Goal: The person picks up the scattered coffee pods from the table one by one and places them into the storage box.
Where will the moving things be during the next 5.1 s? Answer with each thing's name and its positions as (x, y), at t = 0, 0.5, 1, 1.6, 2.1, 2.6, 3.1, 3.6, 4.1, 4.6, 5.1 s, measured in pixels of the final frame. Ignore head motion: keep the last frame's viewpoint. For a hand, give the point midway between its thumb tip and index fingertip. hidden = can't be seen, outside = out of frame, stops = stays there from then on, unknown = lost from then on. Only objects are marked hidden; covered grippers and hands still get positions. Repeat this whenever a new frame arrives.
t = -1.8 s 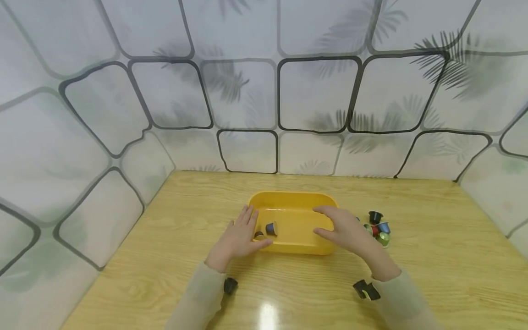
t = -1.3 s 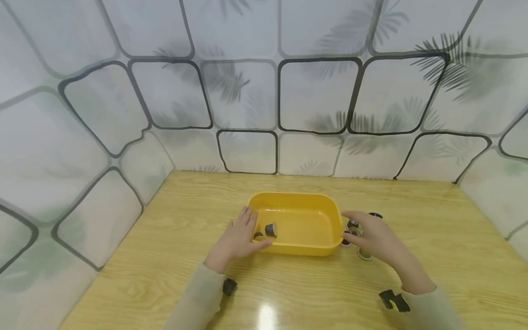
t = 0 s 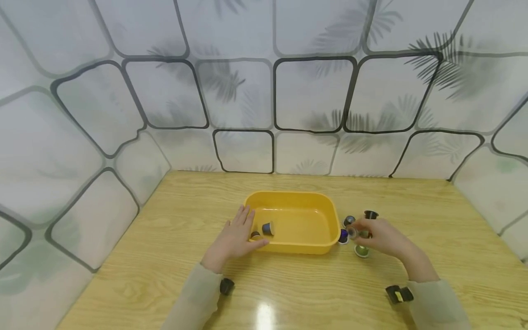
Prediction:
green coffee pod: (361, 250) (361, 250) (361, 250) (360, 249) (361, 250) (361, 242) (358, 232) (351, 227) (344, 222) (333, 218) (316, 209)
right hand: (351, 234) (353, 241) (353, 246) (354, 249) (355, 249) (356, 242) (354, 231) (347, 228) (341, 223) (331, 218) (313, 209)

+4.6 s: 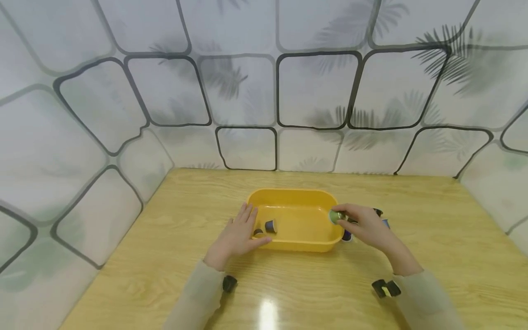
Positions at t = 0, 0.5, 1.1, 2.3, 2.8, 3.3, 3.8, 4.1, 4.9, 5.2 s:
green coffee pod: (337, 216) (319, 207) (294, 203) (269, 212) (268, 221) stops
right hand: (335, 216) (316, 207) (291, 204) (267, 214) (266, 223) (266, 224) (266, 225) (267, 225) (267, 222) (266, 220)

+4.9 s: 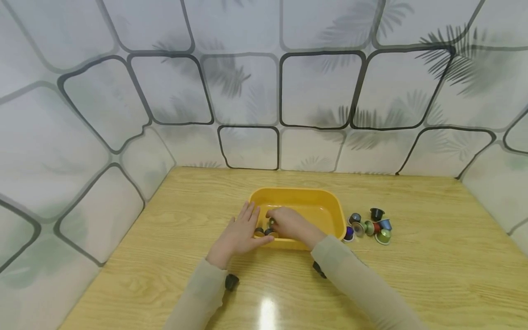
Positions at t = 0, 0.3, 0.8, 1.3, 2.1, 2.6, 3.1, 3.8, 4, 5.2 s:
right hand: (269, 221) (268, 219) (267, 216) (281, 213) (323, 220) (334, 219) (344, 216) (344, 221) (344, 224) (345, 229)

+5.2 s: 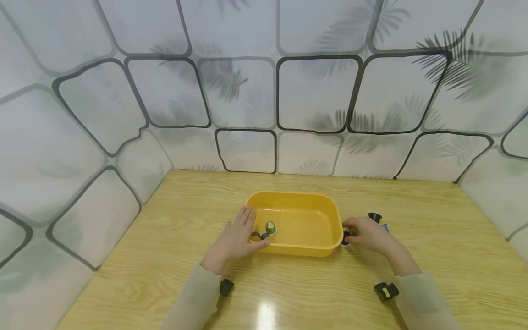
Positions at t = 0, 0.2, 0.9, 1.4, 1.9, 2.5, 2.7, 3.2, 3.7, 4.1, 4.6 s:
purple coffee pod: (346, 238) (346, 239) (345, 243) (346, 245) (347, 245) (353, 233) (354, 229) (355, 223) (353, 220) (351, 219) (339, 217)
right hand: (343, 233) (344, 234) (343, 242) (342, 246) (343, 246) (350, 233) (351, 228) (351, 222) (351, 218) (349, 219) (337, 218)

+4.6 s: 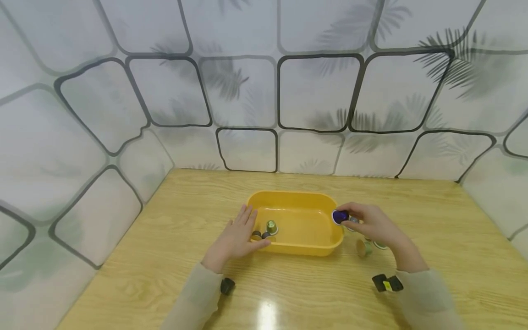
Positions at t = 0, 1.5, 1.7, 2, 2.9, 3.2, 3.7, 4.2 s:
purple coffee pod: (340, 216) (291, 192) (285, 190) (276, 195) (263, 213) stops
right hand: (337, 217) (288, 193) (283, 192) (274, 196) (263, 214) stops

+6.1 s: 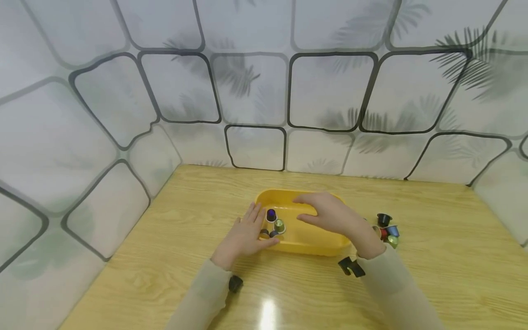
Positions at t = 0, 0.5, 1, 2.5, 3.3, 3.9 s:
right hand: (294, 210) (310, 211) (324, 210) (360, 223) (360, 234) (361, 240)

